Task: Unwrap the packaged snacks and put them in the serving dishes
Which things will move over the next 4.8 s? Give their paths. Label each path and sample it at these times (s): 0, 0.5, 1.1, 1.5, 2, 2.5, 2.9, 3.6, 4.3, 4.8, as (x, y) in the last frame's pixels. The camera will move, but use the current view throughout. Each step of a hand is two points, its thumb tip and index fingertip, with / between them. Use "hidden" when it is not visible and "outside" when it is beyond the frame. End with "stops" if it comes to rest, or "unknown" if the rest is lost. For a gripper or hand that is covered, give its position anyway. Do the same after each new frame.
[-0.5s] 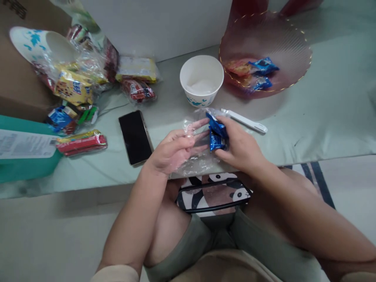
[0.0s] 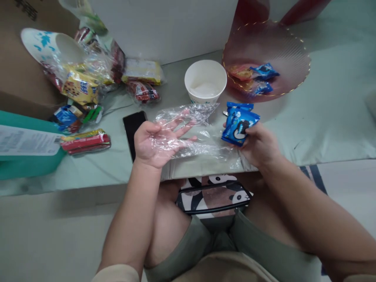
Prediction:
blue Oreo cookie packets: (239, 124) (259, 101) (284, 73) stops
clear plastic wrap sheet: (193, 136) (191, 134) (189, 140) (196, 131) (204, 130) (213, 132) (221, 135) (220, 145) (233, 159) (224, 156)
left hand: (166, 128)/(163, 135) (163, 128)/(163, 134) (135, 133)/(141, 152) (142, 116)/(135, 115) (210, 144)/(215, 130) (196, 149)/(205, 147) (200, 151)/(207, 154) (218, 160)/(220, 162) (214, 131)/(211, 116) (192, 121)/(192, 115)

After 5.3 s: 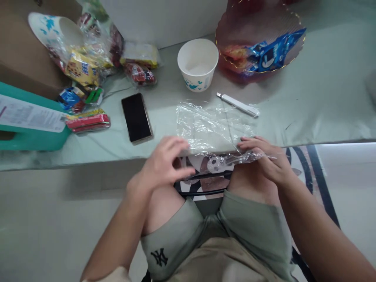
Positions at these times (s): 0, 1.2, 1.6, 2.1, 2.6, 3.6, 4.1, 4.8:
clear plastic wrap sheet: (214, 136) (209, 131) (212, 128) (216, 126) (216, 127) (217, 151) (217, 118) (225, 131)
left hand: (192, 160)/(191, 144) (174, 114)/(175, 124) (175, 117)/(176, 124) (176, 112)/(172, 126) (180, 119)/(181, 113) (209, 143)/(212, 111) (205, 135)/(205, 112) (208, 135)/(202, 134)
right hand: (251, 149)/(239, 149) (241, 146)/(241, 140) (265, 125)/(255, 132) (262, 126)/(262, 122) (231, 145)/(234, 134) (235, 146)/(235, 145) unknown

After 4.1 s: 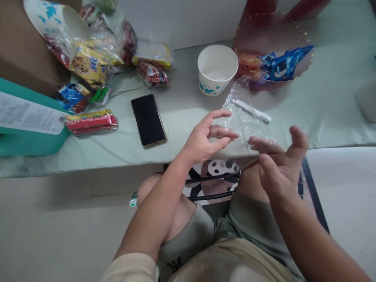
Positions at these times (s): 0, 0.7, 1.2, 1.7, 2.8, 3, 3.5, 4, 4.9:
clear plastic wrap sheet: (246, 124) (254, 136) (244, 125) (249, 131) (231, 115) (231, 114) (212, 76) (214, 75) (217, 73)
red-brown cookie packets: (153, 75) (153, 75) (153, 75) (153, 75) (153, 75) (153, 75) (153, 75) (153, 75) (214, 116)
clear plastic wrap sheet: (153, 75) (153, 75) (153, 75) (153, 75) (153, 75) (153, 75) (153, 75) (153, 75) (218, 115)
left hand: (233, 139)/(231, 117) (237, 140)/(228, 138) (235, 127)/(230, 127) (226, 118)/(226, 120) (225, 111)/(224, 114) (219, 109)/(218, 104) (206, 103)/(206, 106) (187, 103)/(183, 108) (209, 102)/(206, 103)

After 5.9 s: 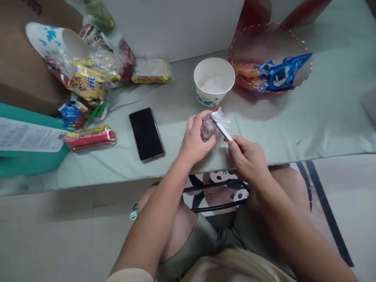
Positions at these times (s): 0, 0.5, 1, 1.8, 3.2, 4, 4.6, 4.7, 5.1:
red-brown cookie packets: (210, 127) (207, 119) (211, 124) (217, 129) (214, 135) (212, 131) (207, 143) stops
clear plastic wrap sheet: (214, 125) (209, 118) (212, 122) (204, 123) (213, 131) (212, 136) (206, 151) (206, 151) (203, 153)
white utility knife: (224, 132) (246, 146) (256, 126) stops
left hand: (210, 136)/(210, 111) (212, 129)/(198, 111) (213, 134)/(203, 119) (184, 121)/(183, 126) (193, 127)/(192, 130) (188, 137)/(192, 137) (178, 147)/(177, 146) (182, 145)/(181, 135) (181, 138)/(177, 124)
right hand: (230, 142)/(222, 144) (247, 151)/(243, 152) (261, 130)/(258, 125) (219, 139)/(215, 125) (239, 131)/(240, 132) (235, 145)/(232, 148) (229, 159)/(231, 136) (222, 154)/(225, 133) (203, 154)/(206, 133)

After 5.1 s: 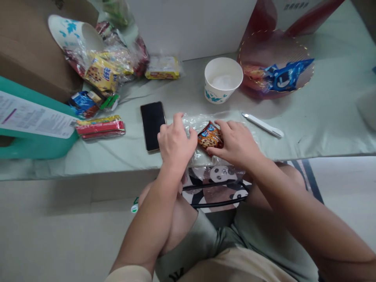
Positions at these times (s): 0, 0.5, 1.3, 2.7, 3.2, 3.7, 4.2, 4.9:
red-brown cookie packets: (210, 137) (233, 141) (271, 63) stops
clear plastic wrap sheet: (209, 146) (210, 145) (220, 143) (244, 148) (220, 153) (212, 150) (228, 154) (232, 151)
left hand: (188, 130)/(185, 116) (193, 131)/(197, 119) (197, 113)/(195, 115) (215, 118)/(214, 127) (193, 105)/(196, 116) (179, 105)/(185, 119) (198, 135)/(196, 142) (194, 121)/(193, 121)
right hand: (208, 147)/(212, 127) (225, 151)/(232, 131) (256, 149)/(263, 124) (291, 121)/(291, 122) (264, 154)/(266, 138) (257, 158)/(249, 144) (276, 151)/(279, 138) unknown

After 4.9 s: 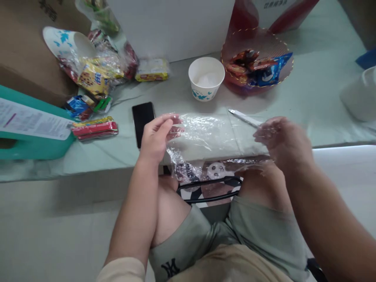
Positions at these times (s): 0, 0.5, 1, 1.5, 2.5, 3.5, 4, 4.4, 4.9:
clear plastic wrap sheet: (214, 146) (213, 147) (212, 143) (216, 138) (218, 142) (213, 139) (207, 145) (217, 121) (219, 119)
left hand: (175, 119)/(177, 119) (176, 106)/(181, 108) (183, 118)/(184, 122) (177, 107)/(179, 124) (182, 116)/(184, 120) (183, 125)/(184, 111) (176, 124)/(179, 116) (197, 116)/(201, 116) (214, 126)/(210, 123)

